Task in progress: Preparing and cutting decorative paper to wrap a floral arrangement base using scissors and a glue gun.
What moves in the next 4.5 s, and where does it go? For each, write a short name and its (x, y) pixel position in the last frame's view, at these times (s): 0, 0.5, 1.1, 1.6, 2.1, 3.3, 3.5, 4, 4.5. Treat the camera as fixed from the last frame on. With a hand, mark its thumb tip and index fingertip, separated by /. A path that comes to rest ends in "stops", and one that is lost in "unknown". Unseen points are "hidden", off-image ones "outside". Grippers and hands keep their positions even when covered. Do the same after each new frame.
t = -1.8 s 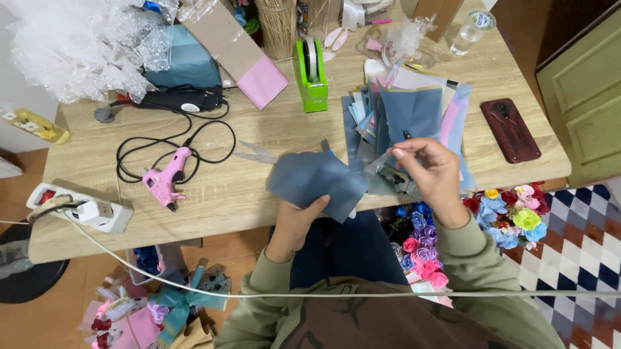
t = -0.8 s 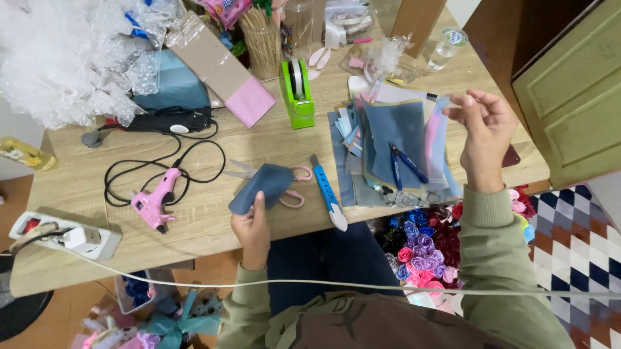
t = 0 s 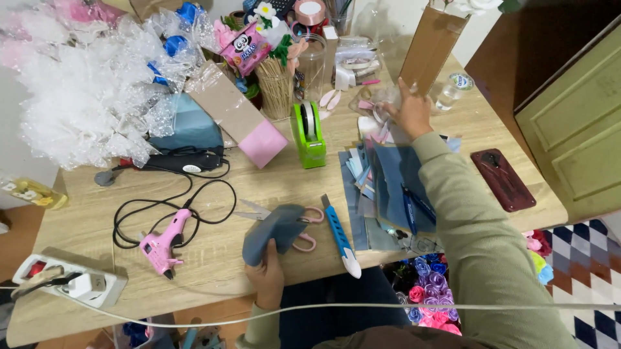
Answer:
blue paper sheet with gold edge: (274, 233) (276, 232) (279, 232) (266, 215) (338, 229) (355, 253) (345, 258) (306, 270) (305, 272)
stack of blue and pink wrapping papers: (390, 189) (390, 189) (390, 189) (390, 189) (390, 189) (390, 189) (390, 189) (390, 189) (409, 193)
left hand: (272, 243)/(265, 234) (275, 243)/(268, 234) (277, 243)/(271, 233) (300, 239)/(292, 227) (343, 259)/(330, 236) (315, 250)/(313, 247) (308, 252)/(304, 241) (267, 271)/(244, 241) (262, 279)/(259, 258)
right hand: (379, 103)/(399, 77) (399, 92)/(401, 84) (409, 73)/(424, 70) (394, 130)/(391, 118) (373, 246)/(368, 223) (393, 246)/(398, 246) (380, 251)/(384, 238) (397, 238)/(402, 223) (415, 226)/(448, 196)

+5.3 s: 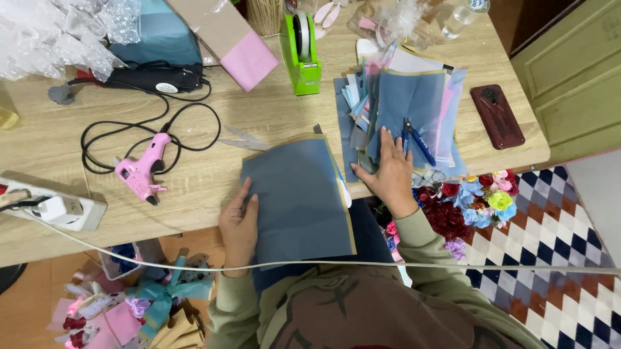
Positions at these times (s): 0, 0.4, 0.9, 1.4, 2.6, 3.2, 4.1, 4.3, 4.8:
blue paper sheet with gold edge: (298, 201) (298, 202) (301, 201) (315, 191) (377, 129) (382, 129) hidden hidden hidden
stack of blue and pink wrapping papers: (408, 116) (410, 116) (410, 113) (409, 109) (457, 91) (452, 92) (401, 119) (400, 118) (411, 119)
blue rose bouquet on cardboard base: (221, 33) (221, 33) (221, 33) (221, 33) (221, 33) (221, 33) (221, 33) (221, 33) outside
left hand: (251, 201)/(246, 183) (253, 201)/(248, 182) (252, 199)/(248, 180) (263, 187)/(257, 165) (346, 128)/(343, 101) (353, 124)/(349, 100) (295, 131)/(290, 108) (264, 114)/(241, 88) (235, 67)/(209, 62)
right hand: (351, 168)/(383, 128) (377, 159)/(389, 125) (383, 164)/(407, 132) (404, 156)/(406, 131) (460, 133)/(463, 122) (455, 140)/(455, 132) (374, 169)/(382, 137) (377, 166)/(384, 136) (428, 168)/(428, 152)

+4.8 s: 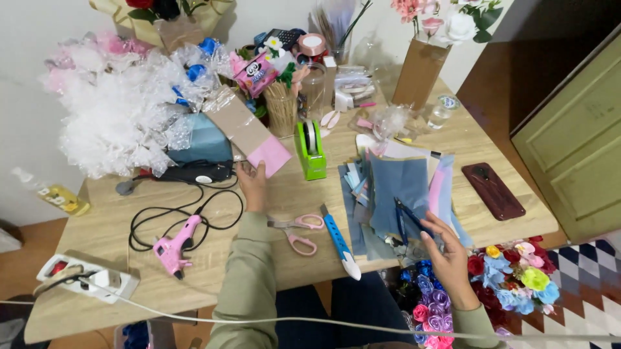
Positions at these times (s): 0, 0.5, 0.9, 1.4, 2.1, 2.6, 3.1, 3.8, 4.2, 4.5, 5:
blue rose bouquet on cardboard base: (231, 114) (233, 114) (215, 113) (225, 141) (348, 311) (362, 328) (361, 320) (357, 319) (319, 288) (317, 293) (332, 284)
left hand: (260, 161)/(240, 159) (267, 152)/(252, 148) (262, 157)/(245, 152) (255, 209)/(232, 190) (340, 339)/(317, 296) (347, 333)/(327, 295) (346, 329)/(328, 296) (341, 323)/(325, 291) (311, 306)/(293, 280) (308, 306)/(289, 281) (330, 295)/(310, 270)
right hand: (423, 234)/(421, 221) (418, 224)/(412, 216) (404, 224)/(398, 217) (395, 234)/(388, 226) (347, 325)/(358, 280) (356, 333)/(364, 292) (361, 327)/(368, 292) (361, 323)/(366, 290) (367, 311)/(368, 288) (395, 295)/(391, 285) (347, 327)/(350, 291)

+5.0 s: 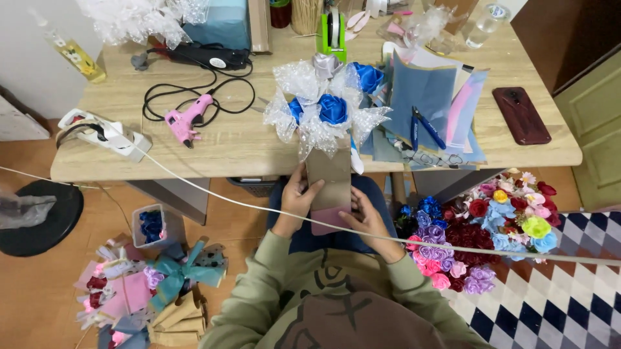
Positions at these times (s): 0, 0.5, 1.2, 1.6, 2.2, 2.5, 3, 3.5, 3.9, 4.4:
blue rose bouquet on cardboard base: (328, 138) (325, 131) (299, 68) (248, 63) (208, 79) (197, 83) (224, 79) (238, 77) (257, 69) (289, 58)
green tape dispenser: (334, 34) (334, 34) (334, 34) (334, 34) (327, 40) (324, 44) (327, 49) stops
pink-handled scissors: (278, 106) (278, 106) (278, 106) (278, 106) (278, 106) (278, 106) (288, 111) (308, 94) (316, 86) (326, 90)
blue and white utility knife: (355, 155) (355, 155) (355, 155) (355, 155) (355, 155) (355, 155) (355, 155) (360, 130) (363, 108) (358, 121)
left hand: (325, 180)/(310, 157) (319, 173)/(304, 150) (295, 138)/(277, 116) (268, 134)/(243, 111) (236, 151)/(211, 131) (228, 154)/(203, 137) (242, 151)/(221, 136) (252, 142)/(230, 125) (265, 135)/(244, 117) (288, 123)/(274, 108)
right hand: (338, 213)/(347, 184) (337, 209)/(343, 182) (322, 162)/(328, 135) (338, 80)/(358, 54) (321, 64)/(340, 51) (314, 69)/(351, 36) (296, 147)/(296, 120) (308, 121)/(316, 101) (315, 104)/(319, 86) (300, 139)/(307, 111)

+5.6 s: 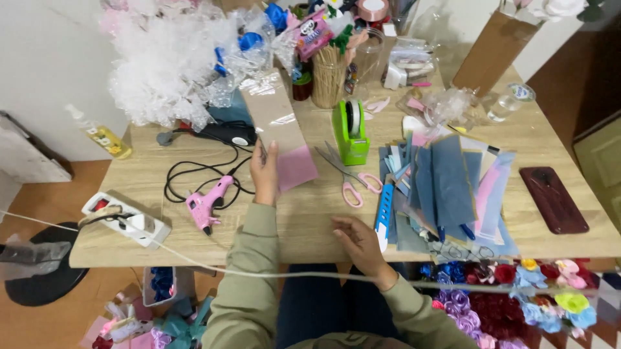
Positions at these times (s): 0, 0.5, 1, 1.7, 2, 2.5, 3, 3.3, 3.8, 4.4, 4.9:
stack of blue and pink wrapping papers: (444, 189) (444, 189) (444, 189) (449, 184) (452, 183) (459, 178) stops
blue rose bouquet on cardboard base: (267, 97) (292, 141) (299, 148) (310, 175) stops
blue and white utility knife: (384, 213) (384, 213) (384, 213) (384, 213) (384, 213) (388, 202) (381, 196) (373, 182) (368, 193) stops
left hand: (276, 139)/(261, 131) (299, 198)/(289, 179) (306, 203)/(299, 185) (310, 212)/(283, 192) (335, 227)/(327, 209) (391, 238)/(396, 227) (373, 215)/(381, 199) (367, 202)/(372, 186) (437, 261)/(417, 226) (424, 254)/(424, 249) (417, 246)/(419, 245)
right hand: (334, 229)/(332, 216) (356, 245)/(355, 232) (434, 230)/(488, 203) (421, 233)/(437, 205) (437, 222)/(451, 227) (459, 213)/(463, 221) (446, 220)/(453, 225) (444, 223)/(451, 223) (458, 212)/(459, 220) stops

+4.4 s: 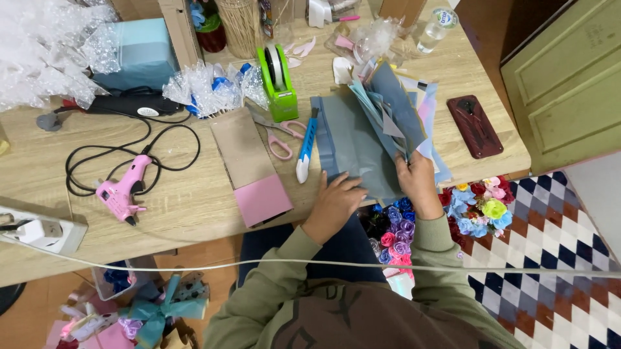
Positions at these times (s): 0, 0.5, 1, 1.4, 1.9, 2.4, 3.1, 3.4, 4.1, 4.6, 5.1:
stack of blue and pink wrapping papers: (393, 118) (392, 120) (389, 120) (387, 121) (384, 127) (383, 131) (379, 125) (374, 129) stops
pale translucent sheet with black edge: (412, 87) (412, 87) (412, 87) (412, 87) (412, 87) (412, 87) (412, 87) (398, 79) (395, 78) (404, 77) (438, 83)
left hand: (367, 197)/(367, 193) (358, 192)/(360, 191) (341, 181)/(350, 165) (339, 178)/(345, 171) (344, 193)/(346, 193) (355, 197)/(346, 178) (389, 190)/(383, 164) (383, 194)/(377, 165) (381, 191)/(371, 162) (380, 192)/(369, 162) (385, 196)/(373, 166)
right hand: (400, 155)/(400, 162) (398, 153)/(400, 160) (394, 156)/(396, 160) (384, 161)/(390, 163) (368, 173)/(376, 150) (363, 189)/(375, 153) (378, 162)/(383, 144) (406, 106)/(409, 94) (404, 87)/(410, 74) (397, 103)/(402, 90) (431, 78)/(439, 69)

